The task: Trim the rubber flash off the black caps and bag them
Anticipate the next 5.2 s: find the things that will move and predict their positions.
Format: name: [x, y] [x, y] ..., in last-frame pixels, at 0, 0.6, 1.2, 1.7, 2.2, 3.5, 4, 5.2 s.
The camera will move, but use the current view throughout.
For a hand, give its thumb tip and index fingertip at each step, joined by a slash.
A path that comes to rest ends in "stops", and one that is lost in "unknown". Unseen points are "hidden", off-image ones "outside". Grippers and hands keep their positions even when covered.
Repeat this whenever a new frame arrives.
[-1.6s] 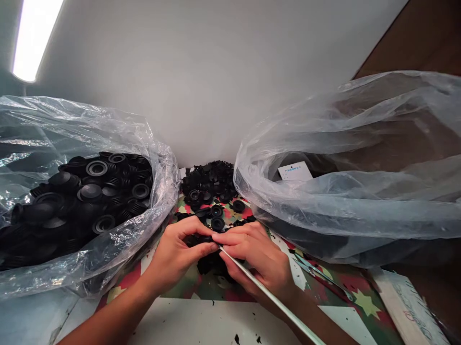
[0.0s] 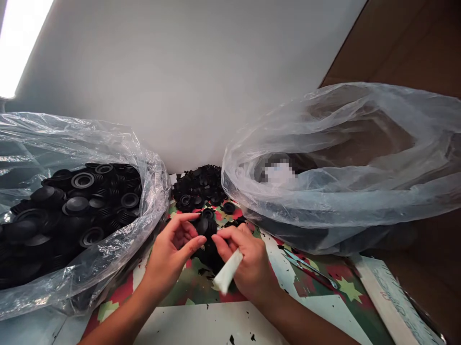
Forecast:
white-handled trimming knife: [229, 269] [236, 266] [203, 281] [206, 319] [218, 337] [252, 229] [285, 247] [246, 284]
black rubber cap: [203, 227] [199, 238] [197, 246] [189, 255] [168, 227] [204, 239] [200, 234] [201, 229]
ragged black rubber flash scrap: hidden hidden hidden hidden [205, 277] [194, 301] stops
left hand: [206, 234]/[202, 216] [206, 247]/[203, 217] [201, 255]/[214, 233] [203, 259]/[205, 262] [169, 216]/[173, 224] [210, 251]/[203, 231] [199, 236]/[195, 227] [202, 239]/[190, 240]
right hand: [216, 234]/[216, 249] [222, 234]/[210, 230] [211, 243]/[214, 260] [207, 257]/[215, 280] [202, 288]/[211, 311] [214, 238]/[215, 247] [241, 227]/[222, 227] [221, 235]/[214, 243]

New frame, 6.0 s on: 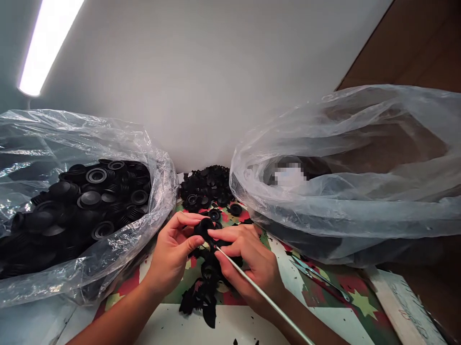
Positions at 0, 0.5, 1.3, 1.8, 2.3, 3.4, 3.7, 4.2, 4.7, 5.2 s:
white-handled trimming knife: [261, 292] [275, 248] [334, 321] [276, 324] [234, 305] [223, 303] [221, 306] [221, 308] [224, 311] [223, 312]
black rubber cap: [204, 229] [209, 234] [203, 239] [202, 243] [199, 238] [200, 237] [198, 238] [197, 240] stops
small metal snips: [321, 279] [321, 279] [313, 273] [237, 270] [201, 263] [194, 256] [194, 257] [193, 258] [194, 261] [189, 265]
left hand: [205, 235]/[197, 227] [207, 237]/[204, 229] [198, 246]/[204, 225] [202, 251]/[203, 228] [199, 249]/[200, 227] [198, 246]/[194, 227] [198, 248]/[192, 229] [198, 251]/[192, 231] [200, 256]/[194, 232] [200, 256]/[193, 235]
right hand: [221, 251]/[220, 260] [243, 218]/[239, 225] [321, 281]/[307, 266] [244, 268]/[233, 245] [217, 258]/[203, 238] [213, 254]/[199, 237] [213, 257]/[199, 238] [212, 258]/[199, 240] [213, 259]/[201, 244] [209, 262]/[198, 245]

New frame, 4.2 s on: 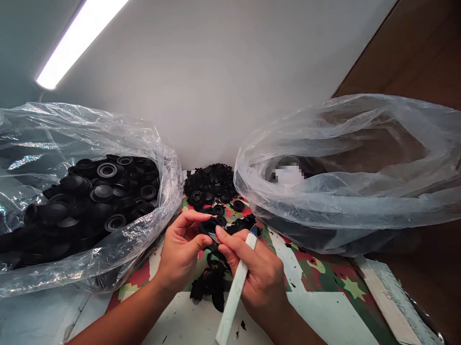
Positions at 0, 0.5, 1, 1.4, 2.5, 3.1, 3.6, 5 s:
white-handled trimming knife: [237, 287] [240, 289] [240, 290] [239, 290] [283, 287] [270, 297] [259, 298] [257, 297]
black rubber cap: [212, 228] [214, 229] [213, 230] [213, 231] [217, 234] [224, 238] stops
small metal snips: [218, 240] [220, 241] [217, 244] [218, 243] [261, 238] [237, 256] [232, 254] [239, 258]
left hand: [216, 237]/[206, 220] [217, 241]/[209, 222] [217, 242]/[209, 224] [217, 243]/[208, 225] [220, 245]/[213, 222] [228, 253]/[227, 222] [226, 253]/[226, 223] [230, 250]/[232, 226]
right hand: [226, 245]/[213, 229] [227, 245]/[215, 232] [224, 248]/[213, 233] [224, 248]/[212, 234] [260, 237]/[249, 224] [244, 259]/[227, 241] [241, 256]/[224, 241] [239, 250]/[227, 246]

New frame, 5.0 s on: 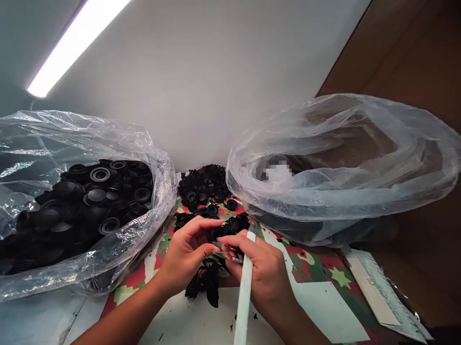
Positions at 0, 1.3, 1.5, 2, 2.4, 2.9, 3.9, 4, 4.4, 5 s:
white-handled trimming knife: [246, 288] [253, 287] [288, 276] [294, 279] [264, 252] [245, 239] [259, 227] [261, 221] [256, 239] [247, 233]
black rubber cap: [214, 236] [212, 250] [138, 200] hidden hidden hidden hidden hidden hidden hidden
black rubber cap: hidden hidden hidden hidden [226, 240] [205, 224] [215, 213] stops
small metal snips: [230, 254] [237, 253] [275, 247] [273, 240] [294, 249] stops
left hand: [221, 247]/[222, 224] [225, 261]/[228, 240] [139, 208]/[150, 192] [201, 246]/[198, 251] [230, 251]/[228, 244] [208, 228]/[210, 218] [211, 218]/[203, 224] [211, 218]/[201, 222] [216, 224]/[207, 227] [213, 221]/[199, 228]
right hand: [229, 246]/[218, 243] [238, 260]/[235, 262] [273, 256]/[272, 255] [276, 250]/[278, 261] [240, 222]/[228, 221] [221, 222]/[223, 229] [232, 210]/[235, 219] [232, 210]/[238, 220] [227, 219]/[229, 227] [235, 213]/[229, 218]

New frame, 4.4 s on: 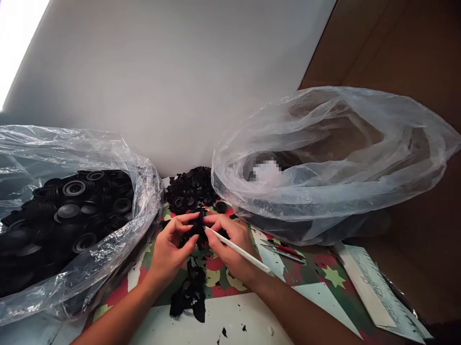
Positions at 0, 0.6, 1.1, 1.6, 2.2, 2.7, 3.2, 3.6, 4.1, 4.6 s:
white-handled trimming knife: [238, 249] [232, 241] [237, 264] [236, 242] [235, 271] [227, 281] [237, 267] [237, 270] [234, 278] [235, 274]
black rubber cap: [196, 228] [194, 225] [192, 229] [196, 231] [192, 231] [192, 232] [192, 233] stops
left hand: [198, 235]/[189, 238] [193, 232]/[179, 241] [193, 232]/[180, 234] [196, 237]/[184, 235] [193, 235]/[181, 235] [193, 233]/[180, 235] [194, 237]/[184, 236] [195, 238]/[186, 236] stops
right hand: [208, 230]/[210, 238] [220, 221]/[214, 226] [208, 235]/[210, 247] [218, 221]/[212, 225] [206, 237]/[203, 247] [209, 236]/[203, 247] [206, 238]/[204, 249] stops

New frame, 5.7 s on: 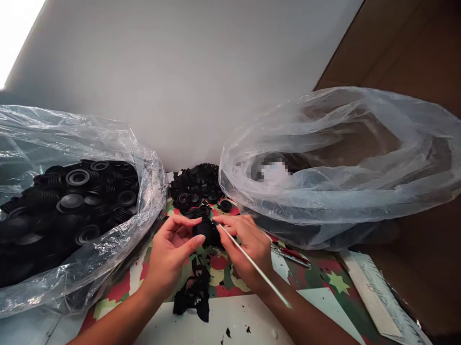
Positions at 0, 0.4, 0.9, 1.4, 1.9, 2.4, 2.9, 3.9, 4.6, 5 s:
white-handled trimming knife: [254, 265] [251, 267] [249, 271] [246, 277] [234, 284] [251, 235] [247, 273] [255, 230] [270, 237] [249, 271]
black rubber cap: [204, 230] [201, 228] [200, 230] [199, 229] [199, 229] [197, 220] [194, 237] [183, 233] [190, 238] [192, 240]
left hand: [205, 234]/[192, 228] [201, 232]/[190, 227] [202, 233]/[191, 229] [202, 235]/[192, 231] [204, 236]/[193, 233] [195, 228]/[189, 215] [206, 239]/[198, 219] [201, 232]/[193, 236] [210, 242]/[191, 245] [207, 242]/[192, 245]
right hand: [222, 227]/[215, 233] [215, 235]/[213, 246] [216, 234]/[216, 246] [214, 237]/[210, 247] [215, 235]/[208, 247] [215, 224]/[222, 235] [214, 236]/[211, 245] [237, 219]/[239, 228] [236, 219]/[242, 231] [214, 243]/[214, 254]

